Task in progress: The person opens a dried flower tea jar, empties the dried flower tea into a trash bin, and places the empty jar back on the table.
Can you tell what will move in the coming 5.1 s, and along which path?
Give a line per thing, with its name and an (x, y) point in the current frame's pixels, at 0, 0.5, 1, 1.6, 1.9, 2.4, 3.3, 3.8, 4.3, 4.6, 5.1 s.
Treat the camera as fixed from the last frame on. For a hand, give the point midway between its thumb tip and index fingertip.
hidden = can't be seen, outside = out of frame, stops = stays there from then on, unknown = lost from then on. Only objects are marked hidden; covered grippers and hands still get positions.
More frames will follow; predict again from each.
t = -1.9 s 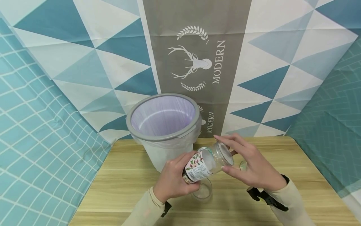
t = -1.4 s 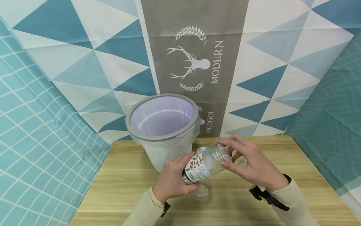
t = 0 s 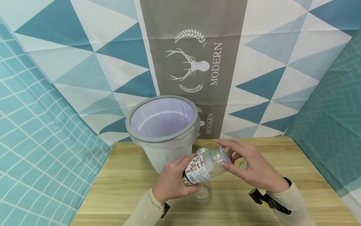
clear jar with floral label: (204, 166) (205, 166) (204, 166) (202, 165) (202, 165) (200, 165) (200, 166) (194, 163) (165, 132) (147, 116) (140, 104)
small clear lid with white liner: (223, 157) (225, 158) (234, 156) (241, 146) (241, 148) (233, 160) (229, 172) (228, 171) (228, 171) hidden hidden
left hand: (195, 173) (195, 173) (195, 173) (193, 172) (193, 172) (192, 172) (191, 172) (186, 169) (154, 139) (138, 122) (129, 109)
right hand: (216, 154) (214, 157) (227, 156) (233, 146) (233, 148) (226, 161) (224, 174) (224, 153) (203, 129) (175, 132) (165, 139)

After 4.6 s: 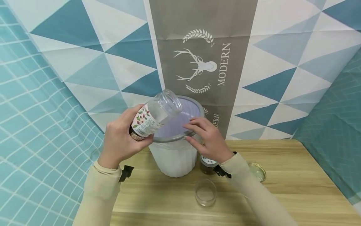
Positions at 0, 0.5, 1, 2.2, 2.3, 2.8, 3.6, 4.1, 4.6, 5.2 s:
clear jar with floral label: (155, 116) (147, 103) (138, 94) (135, 95) (136, 96) (138, 97) (141, 100) (141, 99) (146, 101) (146, 101)
left hand: (145, 122) (137, 108) (124, 96) (119, 87) (119, 88) (121, 87) (128, 88) (129, 86) (131, 88) (132, 88)
right hand: (181, 132) (171, 138) stops

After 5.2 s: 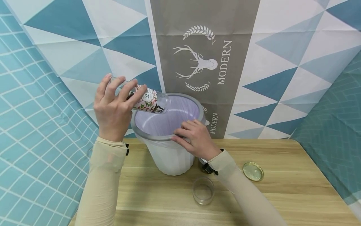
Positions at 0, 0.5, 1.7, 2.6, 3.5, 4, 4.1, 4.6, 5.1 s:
clear jar with floral label: (144, 99) (143, 100) (146, 99) (146, 100) (169, 107) (203, 125) (209, 125) (237, 125) (243, 134)
left hand: (130, 85) (130, 85) (133, 87) (134, 86) (155, 114) (191, 136) (196, 138) (223, 140) (233, 148)
right hand: (169, 137) (169, 138) (169, 138) (169, 137) (195, 108) (213, 111) (220, 112) (241, 118) (244, 129)

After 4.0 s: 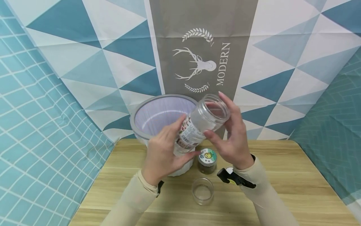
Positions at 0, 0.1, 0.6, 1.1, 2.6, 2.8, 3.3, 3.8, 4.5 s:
clear jar with floral label: hidden hidden (235, 124) (242, 133) (240, 148) (243, 146) stops
wide clear jar of dark tea leaves: (207, 166) (207, 166) (207, 166) (207, 166) (207, 166) (207, 166) (207, 165) (209, 162) (214, 159)
wide lid with green and yellow sticker: (208, 156) (208, 156) (208, 156) (208, 156) (208, 156) (208, 156) (208, 156) (212, 155) (223, 156)
left hand: (190, 136) (195, 138) (221, 140) (232, 149) (224, 152) (211, 151) (204, 158) (205, 158) (215, 163)
right hand: (211, 111) (218, 112) (239, 119) (242, 130) (243, 136) (227, 140) (204, 157) (206, 156) (214, 156)

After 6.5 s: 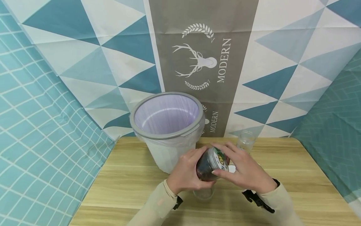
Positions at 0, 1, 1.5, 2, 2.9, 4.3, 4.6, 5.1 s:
wide clear jar of dark tea leaves: (209, 165) (207, 167) (209, 170) (209, 170) (208, 168) (204, 166) (203, 165) (201, 164)
wide lid with green and yellow sticker: (220, 160) (218, 164) (220, 168) (221, 168) (226, 166) (236, 158) (234, 157) (229, 156)
left hand: (210, 166) (208, 167) (210, 171) (210, 171) (208, 169) (204, 167) stops
right hand: (209, 159) (211, 163) (213, 170) (212, 169) (220, 168) (228, 158) (225, 159) (223, 157)

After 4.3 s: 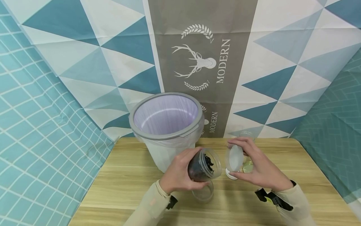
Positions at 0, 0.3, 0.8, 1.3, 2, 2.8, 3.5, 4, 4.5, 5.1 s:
wide clear jar of dark tea leaves: (204, 166) (202, 165) (201, 165) (201, 165) (200, 165) (200, 165) (199, 165) (191, 158) (165, 130) (134, 95)
wide lid with green and yellow sticker: (235, 159) (233, 158) (229, 156) (226, 157) (223, 160) (216, 164) (215, 164) (216, 164) (216, 164) hidden
left hand: (204, 168) (202, 167) (201, 166) (201, 166) (200, 166) (200, 166) (200, 167) (191, 159) (165, 129) (132, 95)
right hand: (227, 159) (225, 159) (222, 158) (220, 157) (216, 159) (208, 165) (208, 166) (212, 142) (195, 121) (170, 133)

